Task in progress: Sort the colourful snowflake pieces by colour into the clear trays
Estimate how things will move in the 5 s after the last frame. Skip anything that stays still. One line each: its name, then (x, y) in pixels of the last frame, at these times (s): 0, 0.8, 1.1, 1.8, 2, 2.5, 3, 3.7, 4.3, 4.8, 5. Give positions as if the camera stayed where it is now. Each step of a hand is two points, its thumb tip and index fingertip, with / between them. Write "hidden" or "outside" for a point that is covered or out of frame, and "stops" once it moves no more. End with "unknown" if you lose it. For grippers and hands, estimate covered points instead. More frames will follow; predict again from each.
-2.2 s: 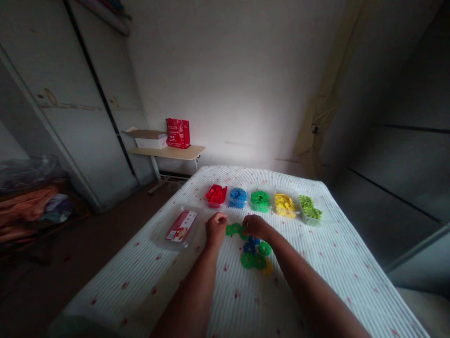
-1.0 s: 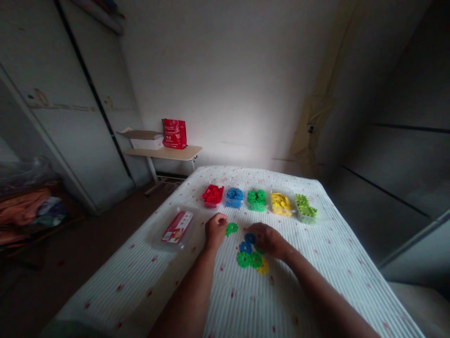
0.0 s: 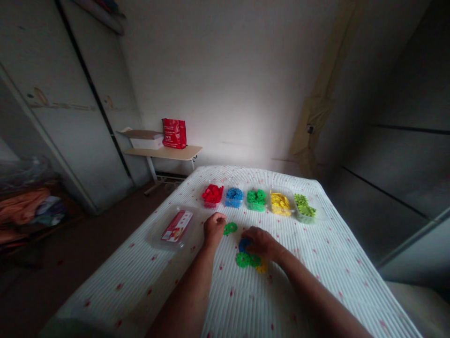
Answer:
blue snowflake pieces: (245, 244) (248, 225) (240, 190) hidden hidden hidden hidden hidden hidden hidden hidden
green snowflake pieces: (230, 228) (230, 228) (230, 228) (230, 227) (230, 226) (233, 226) (251, 199) hidden hidden hidden hidden
green snowflake piece: (242, 259) (242, 259) (242, 259) (242, 259) (242, 259) (242, 259) (242, 259) (242, 259) (242, 258) (251, 258) (250, 257)
left hand: (223, 220)/(226, 219) (222, 220)/(225, 219) (223, 220)/(225, 219) (227, 235)/(225, 230) (229, 230)/(227, 225) (231, 230)/(233, 224) (249, 209)/(251, 202) (245, 246)/(247, 242) (241, 265)/(245, 259) (249, 267)/(257, 256) (247, 265)/(255, 256)
right hand: (248, 249)/(241, 242) (252, 227)/(252, 225) (243, 194)/(243, 190) (279, 232)/(275, 234) stops

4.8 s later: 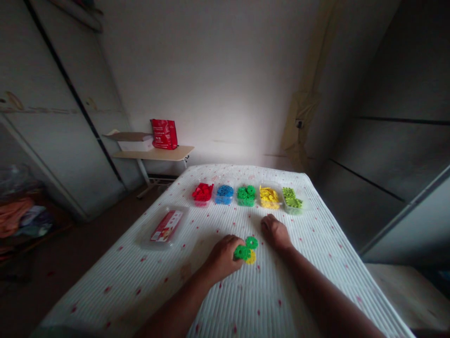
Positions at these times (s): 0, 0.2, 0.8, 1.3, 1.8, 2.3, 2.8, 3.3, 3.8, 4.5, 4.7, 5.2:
green snowflake piece: (239, 252) (238, 251) (239, 250) (234, 240) (226, 236) (228, 236) (230, 238) hidden hidden hidden hidden hidden
green snowflake piece: (245, 253) (245, 253) (245, 251) (243, 243) (242, 243) (239, 237) (234, 241) hidden hidden hidden hidden hidden
green snowflake piece: (252, 242) (252, 242) (253, 241) (254, 233) (244, 238) (239, 231) (233, 237) hidden hidden hidden hidden hidden
yellow snowflake piece: (250, 257) (250, 257) (250, 257) (250, 257) (250, 257) (250, 257) (250, 257) (250, 257) (249, 258) (268, 199) hidden hidden
left hand: (237, 260)/(245, 249) (236, 259)/(244, 249) (236, 256)/(245, 246) (232, 246)/(235, 235) (221, 242)/(227, 230) (221, 241)/(224, 235) (221, 240)/(227, 236) (217, 235)/(224, 231) (218, 235)/(224, 232) (216, 235)/(224, 232) (215, 231)/(222, 226) (203, 205)/(204, 201)
right hand: (264, 223)/(262, 228) (265, 223)/(262, 227) (256, 242)/(254, 240) (253, 234)/(253, 231) (246, 244)/(240, 241) (240, 236)/(235, 228) (236, 240)/(236, 238) (252, 195)/(253, 189) (252, 266)/(248, 259) (268, 202)/(265, 199) (264, 228)/(262, 231) (264, 231)/(264, 237)

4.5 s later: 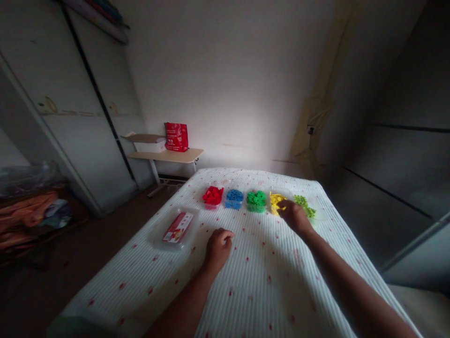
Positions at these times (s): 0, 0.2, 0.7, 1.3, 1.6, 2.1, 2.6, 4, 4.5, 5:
clear tray of red pieces: (213, 196) (213, 196) (214, 196) (210, 192) (208, 189) (247, 243) (253, 248) stops
clear lid with red label: (178, 227) (178, 227) (178, 227) (178, 227) (178, 227) (178, 227) (178, 225) (215, 221) (251, 241) (254, 241)
left hand: (226, 240)/(234, 237) (225, 236)/(232, 231) (213, 208)/(214, 205) (207, 201)/(208, 202) (205, 201)/(205, 203) (239, 266)/(243, 271) (196, 233)/(192, 217) (217, 242)/(215, 222) (258, 266)/(251, 243) (269, 271)/(254, 239)
right hand: (280, 210)/(276, 206) (276, 236)/(273, 240) (275, 240)/(274, 246) (276, 240)/(275, 246) (276, 239)/(275, 246) (276, 240)/(275, 246) (276, 240)/(275, 247) (276, 239)/(275, 246) (276, 240)/(274, 246) (277, 224)/(272, 229)

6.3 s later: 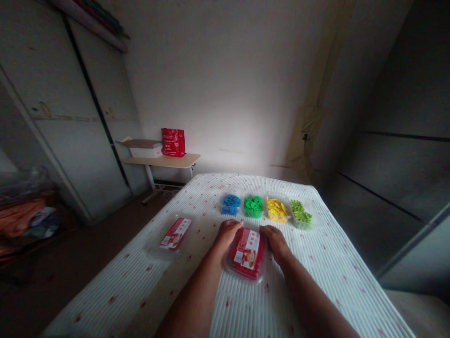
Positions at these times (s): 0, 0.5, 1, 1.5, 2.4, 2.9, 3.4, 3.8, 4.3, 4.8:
clear tray of red pieces: (247, 256) (247, 256) (247, 257) (246, 257) (249, 257) (249, 255) (254, 251) (322, 268) (362, 307) (356, 313)
clear lid with red label: (247, 251) (247, 251) (247, 251) (246, 250) (249, 251) (248, 249) (255, 246) (323, 263) (364, 300) (360, 308)
left hand: (243, 224)/(242, 228) (243, 224)/(242, 226) (242, 224)/(242, 227) (240, 221)/(241, 225) (237, 277)/(239, 277) (238, 275)/(239, 279) (235, 274)/(239, 259) (230, 270)/(236, 260) (231, 269)/(237, 260) (213, 248)/(219, 242)
right hand: (260, 228)/(262, 233) (260, 229)/(261, 232) (259, 228)/(260, 234) (264, 223)/(261, 230) (264, 288)/(259, 286) (263, 289)/(258, 286) (266, 275)/(265, 277) (353, 302)/(342, 298) outside (266, 237)/(260, 224)

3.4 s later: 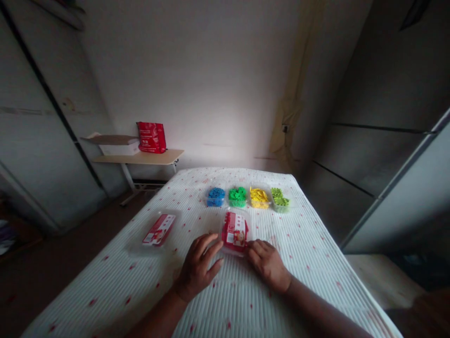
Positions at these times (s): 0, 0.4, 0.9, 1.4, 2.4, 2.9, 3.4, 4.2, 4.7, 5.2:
clear tray of red pieces: (236, 235) (291, 241) (319, 265) stops
clear tray of blue pieces: (216, 197) (216, 197) (216, 197) (216, 197) (212, 228) (212, 233) stops
clear lid with red label: (236, 230) (292, 237) (321, 260) stops
clear lid with red label: (159, 229) (159, 229) (159, 229) (159, 229) (159, 229) (160, 230) (159, 230) (203, 226) (212, 226) (214, 224)
left hand: (219, 259)/(223, 245) (215, 256)/(220, 246) (216, 255)/(221, 246) (197, 238)/(203, 231) (189, 239)/(195, 232) (165, 242)/(149, 229) (161, 242)/(149, 230) (213, 242)/(200, 226) (217, 237)/(206, 221) (203, 207)/(201, 214)
right hand: (248, 255)/(248, 257) (317, 265)/(309, 264) (358, 316)/(348, 291) (247, 222)/(242, 211) (218, 243)/(219, 241) (236, 234)/(235, 230) (236, 234)/(234, 232) (236, 230)/(234, 231) (232, 215)/(232, 211) (226, 207)/(226, 209)

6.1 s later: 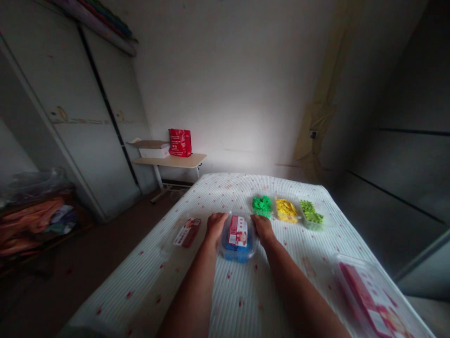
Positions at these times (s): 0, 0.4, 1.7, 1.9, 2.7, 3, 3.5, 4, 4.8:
clear tray of blue pieces: (238, 242) (238, 243) (236, 242) (239, 244) (275, 259) (275, 259) (275, 259) (275, 259) (302, 229)
clear tray of green pieces: (262, 206) (262, 206) (262, 206) (262, 206) (262, 201) (261, 201) (235, 198) (217, 198) (219, 201)
clear tray of yellow pieces: (286, 209) (286, 209) (286, 209) (286, 209) (287, 209) (287, 208) (255, 205) (235, 204) (237, 202)
clear tray of lime green pieces: (311, 214) (311, 214) (311, 214) (311, 214) (312, 213) (311, 213) (276, 208) (256, 205) (256, 205)
clear lid with red label: (238, 234) (238, 234) (238, 234) (241, 235) (276, 251) (276, 251) (276, 251) (276, 251) (304, 221)
left hand: (228, 215)/(226, 221) (229, 216)/(228, 220) (229, 218)/(228, 219) (232, 218)/(232, 220) (276, 215)/(282, 212) (277, 216)/(278, 214) (245, 213)/(247, 212) (223, 214)/(228, 208) (259, 249)/(263, 249)
right hand: (252, 215)/(256, 222) (251, 216)/(254, 222) (273, 202)/(272, 212) (302, 199)/(302, 206) (327, 220)/(327, 211) (323, 221)/(325, 210) (287, 214)/(289, 204) (268, 209)/(270, 208) (321, 218)/(311, 211)

